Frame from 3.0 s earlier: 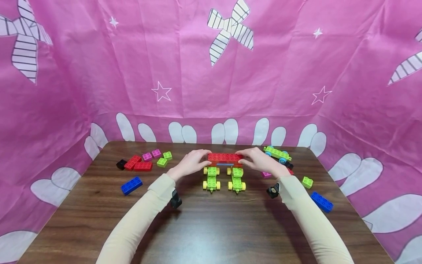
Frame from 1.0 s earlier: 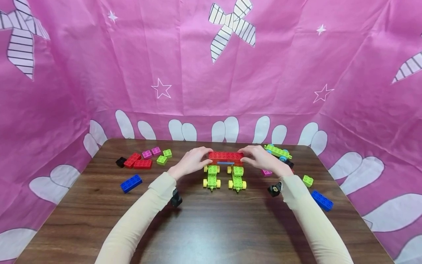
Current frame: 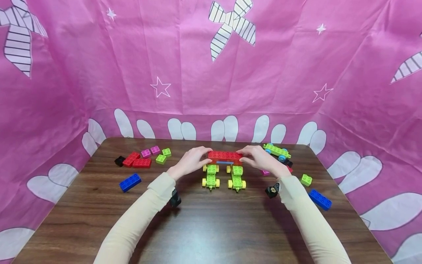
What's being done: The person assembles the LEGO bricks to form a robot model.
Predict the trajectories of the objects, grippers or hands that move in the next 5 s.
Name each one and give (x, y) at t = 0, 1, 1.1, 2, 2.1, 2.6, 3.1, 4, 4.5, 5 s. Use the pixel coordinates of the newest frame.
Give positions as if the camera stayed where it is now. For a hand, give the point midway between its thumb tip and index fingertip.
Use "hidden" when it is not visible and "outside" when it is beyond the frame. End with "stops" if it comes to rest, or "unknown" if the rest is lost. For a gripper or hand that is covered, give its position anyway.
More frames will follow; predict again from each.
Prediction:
left hand: (217, 157) (216, 156) (216, 156) (217, 156) (217, 156) (217, 156) (216, 156) (190, 154) (145, 148) (123, 158)

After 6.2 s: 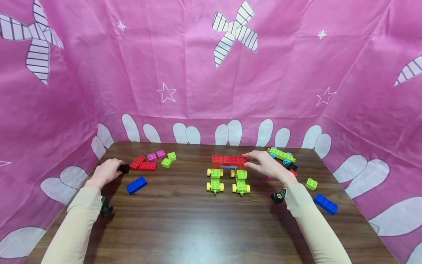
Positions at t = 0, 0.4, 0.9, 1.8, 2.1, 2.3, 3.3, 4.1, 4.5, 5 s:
small black square brick: (124, 169) (122, 170) (123, 166) (151, 157) (159, 157) (165, 158) (191, 152) (206, 152) (210, 153) (212, 155)
left hand: (124, 170) (123, 172) (123, 168) (151, 159) (160, 159) (165, 159) (193, 153) (209, 153) (213, 154) (215, 155)

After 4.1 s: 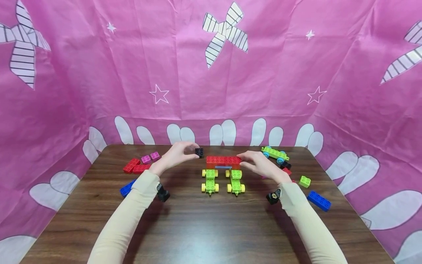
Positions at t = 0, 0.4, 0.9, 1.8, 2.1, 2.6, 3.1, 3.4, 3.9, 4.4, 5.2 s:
small black square brick: (199, 153) (204, 154) (206, 155) stops
left hand: (202, 154) (207, 155) (209, 156) (209, 158) (210, 158) (210, 158) (211, 158) (211, 158) (210, 158) stops
right hand: (243, 162) (243, 162) (243, 162) (242, 162) (243, 161) (242, 162) (243, 162) (242, 162) (243, 162) (247, 160) (282, 157)

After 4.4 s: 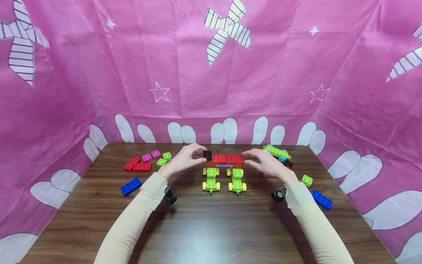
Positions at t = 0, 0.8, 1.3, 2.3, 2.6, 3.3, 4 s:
small black square brick: (288, 164) (288, 164) (287, 164) (294, 167) (295, 168) (296, 163) (282, 158)
right hand: (248, 159) (284, 156) (295, 163) (301, 167) (303, 169) (303, 164) (289, 159)

